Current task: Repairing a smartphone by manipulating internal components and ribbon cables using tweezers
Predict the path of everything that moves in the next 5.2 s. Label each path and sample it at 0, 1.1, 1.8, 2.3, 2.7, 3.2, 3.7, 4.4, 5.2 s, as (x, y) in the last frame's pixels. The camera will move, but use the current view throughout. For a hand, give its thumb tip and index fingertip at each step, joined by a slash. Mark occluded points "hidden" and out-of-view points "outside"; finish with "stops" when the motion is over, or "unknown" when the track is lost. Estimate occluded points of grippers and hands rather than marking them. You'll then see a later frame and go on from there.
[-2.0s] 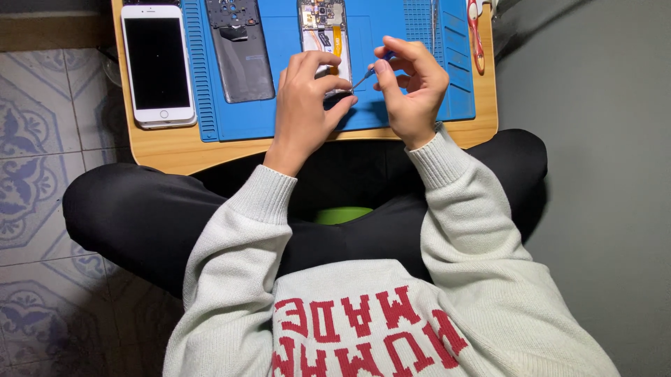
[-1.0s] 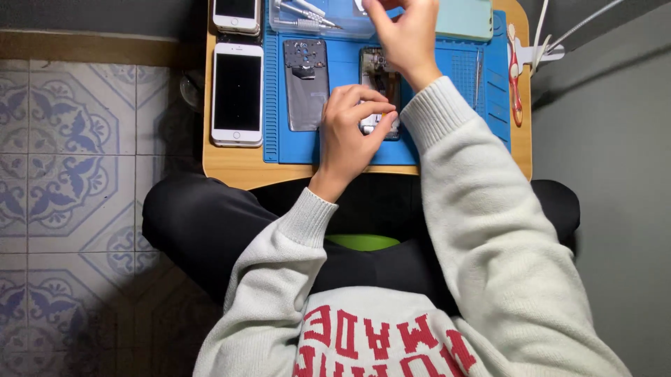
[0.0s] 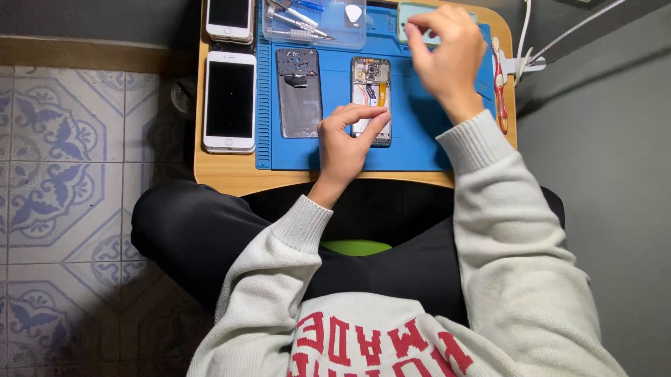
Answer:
curved metal tweezers: hidden (435, 97) (447, 94) (442, 95) (442, 94) (447, 78) (425, 46) (424, 40) (440, 111)
left hand: (387, 117)/(386, 113) (388, 121)/(385, 120) (393, 124)/(389, 123) (396, 125)/(391, 126) (395, 124)/(390, 124) (390, 131)/(379, 120) (388, 146)/(373, 128) stops
right hand: (408, 24)/(408, 28) (439, 89)/(439, 83) (422, 96)/(409, 105) (418, 97)/(407, 112) (418, 96)/(408, 110) (426, 76)/(413, 84) (406, 40)/(400, 42) (405, 37)/(399, 42) (420, 109)/(410, 109)

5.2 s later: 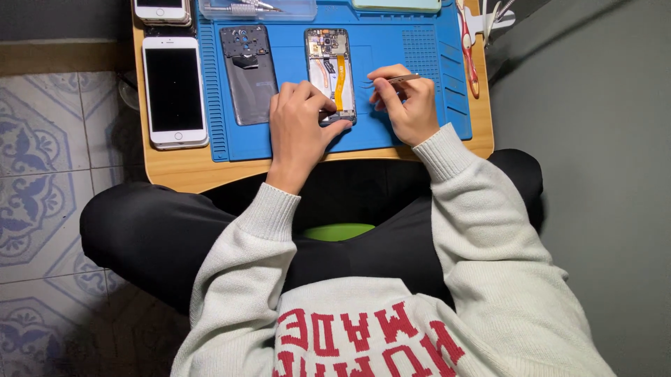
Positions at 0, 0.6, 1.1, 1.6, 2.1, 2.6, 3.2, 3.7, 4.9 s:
curved metal tweezers: (394, 80) (367, 118) (368, 105) (390, 85) (295, 68) (278, 92) (310, 65) (357, 118) (363, 98)
thin black plastic bracket: (338, 118) (337, 117) (336, 117) (355, 95) (271, 82) (261, 108) stops
left hand: (349, 125)/(331, 109) (334, 128)/(325, 116) (334, 128)/(325, 112) (336, 127)/(325, 109) (338, 134)/(331, 120) (342, 158)/(343, 167) (331, 131)/(331, 119) (330, 125)/(325, 115) (324, 109)/(322, 106)
right hand: (377, 79)/(369, 81) (349, 115)/(351, 110) (347, 117)/(355, 105) (362, 96)/(379, 84) (291, 88)/(288, 81) (280, 106)/(268, 93) (299, 79)/(296, 77) (339, 121)/(344, 113) (343, 113)/(354, 97)

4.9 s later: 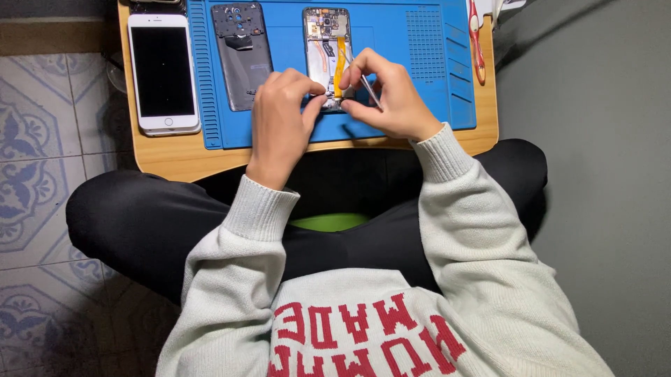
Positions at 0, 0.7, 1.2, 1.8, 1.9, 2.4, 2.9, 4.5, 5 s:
curved metal tweezers: (366, 85) (393, 65) (395, 62) (414, 64) (418, 66) (426, 46) (441, 31) (436, 44) (436, 44)
small black speaker module: (318, 101) (252, 92) (245, 90) (243, 88) (240, 90) (242, 94) stops
left hand: (324, 97)/(322, 93) (252, 97)/(247, 84) (244, 100)/(235, 80) (246, 92)/(240, 82) (247, 91)/(237, 81) (315, 112)/(310, 90) (337, 115)/(328, 100) (337, 120)/(328, 109) (339, 119)/(329, 109)
right hand: (344, 101)/(356, 84) (368, 72)/(379, 67) (368, 75)/(380, 63) (413, 52)/(404, 50) (414, 61)/(406, 62) (415, 49)/(432, 31) (436, 23)/(443, 20) outside outside

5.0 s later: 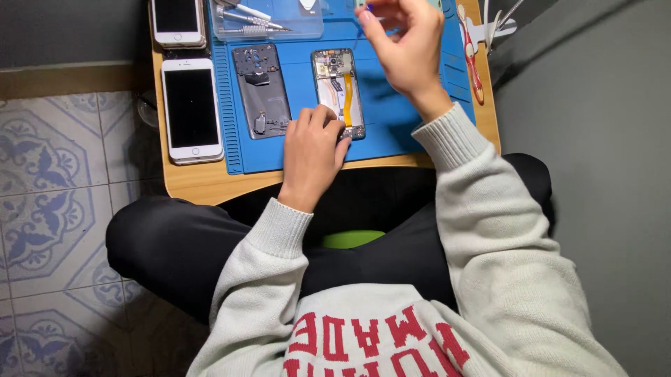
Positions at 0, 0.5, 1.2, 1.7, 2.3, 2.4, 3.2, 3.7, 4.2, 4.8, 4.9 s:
blue precision screwdriver: (364, 15) (380, 73) (359, 114) (359, 116) (361, 120) (359, 121) stops
right hand: (361, 10)/(364, 4) (374, 83)/(384, 59) (353, 124)/(367, 102) (353, 126)/(368, 105) (360, 119)/(366, 119) (355, 120)/(363, 118) (351, 123)/(361, 120) (350, 122)/(364, 126) (352, 117)/(357, 111) (363, 117)/(353, 110) (349, 123)/(352, 112)

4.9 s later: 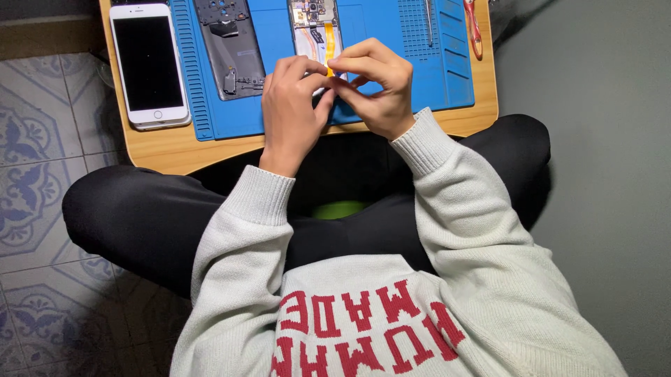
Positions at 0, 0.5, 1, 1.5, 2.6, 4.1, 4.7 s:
blue precision screwdriver: (334, 73) (338, 71) (340, 72) (338, 73) (339, 74) (346, 67) (366, 19)
right hand: (328, 77)/(330, 63) (336, 70)/(328, 57) (339, 71)/(328, 54) (329, 77)/(330, 62) (341, 73)/(332, 54) (345, 66)/(347, 42) (376, 8)/(392, 7)

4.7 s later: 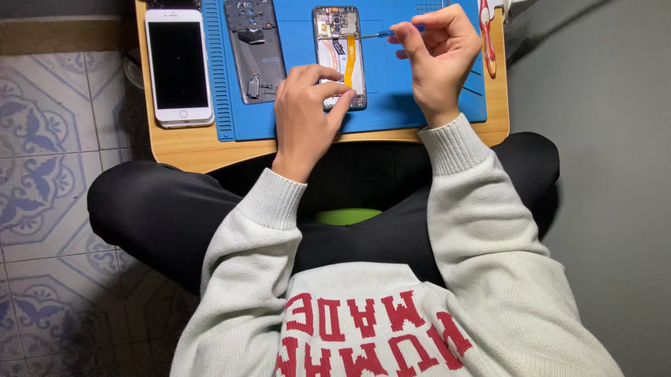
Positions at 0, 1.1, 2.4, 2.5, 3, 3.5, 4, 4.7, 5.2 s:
blue precision screwdriver: (392, 32) outside hidden hidden hidden hidden hidden hidden hidden
curved metal tweezers: (446, 35) (446, 35) (410, 35) (415, 29) (432, 1) (388, 40) (387, 41) outside outside
left hand: (351, 92)/(348, 94) (331, 71)/(328, 72) (339, 79)/(336, 77) (339, 78)/(337, 76) (343, 78)/(337, 83) (353, 81)/(345, 78) (353, 80)/(346, 80) (350, 82)/(344, 82) (357, 96)/(342, 89)

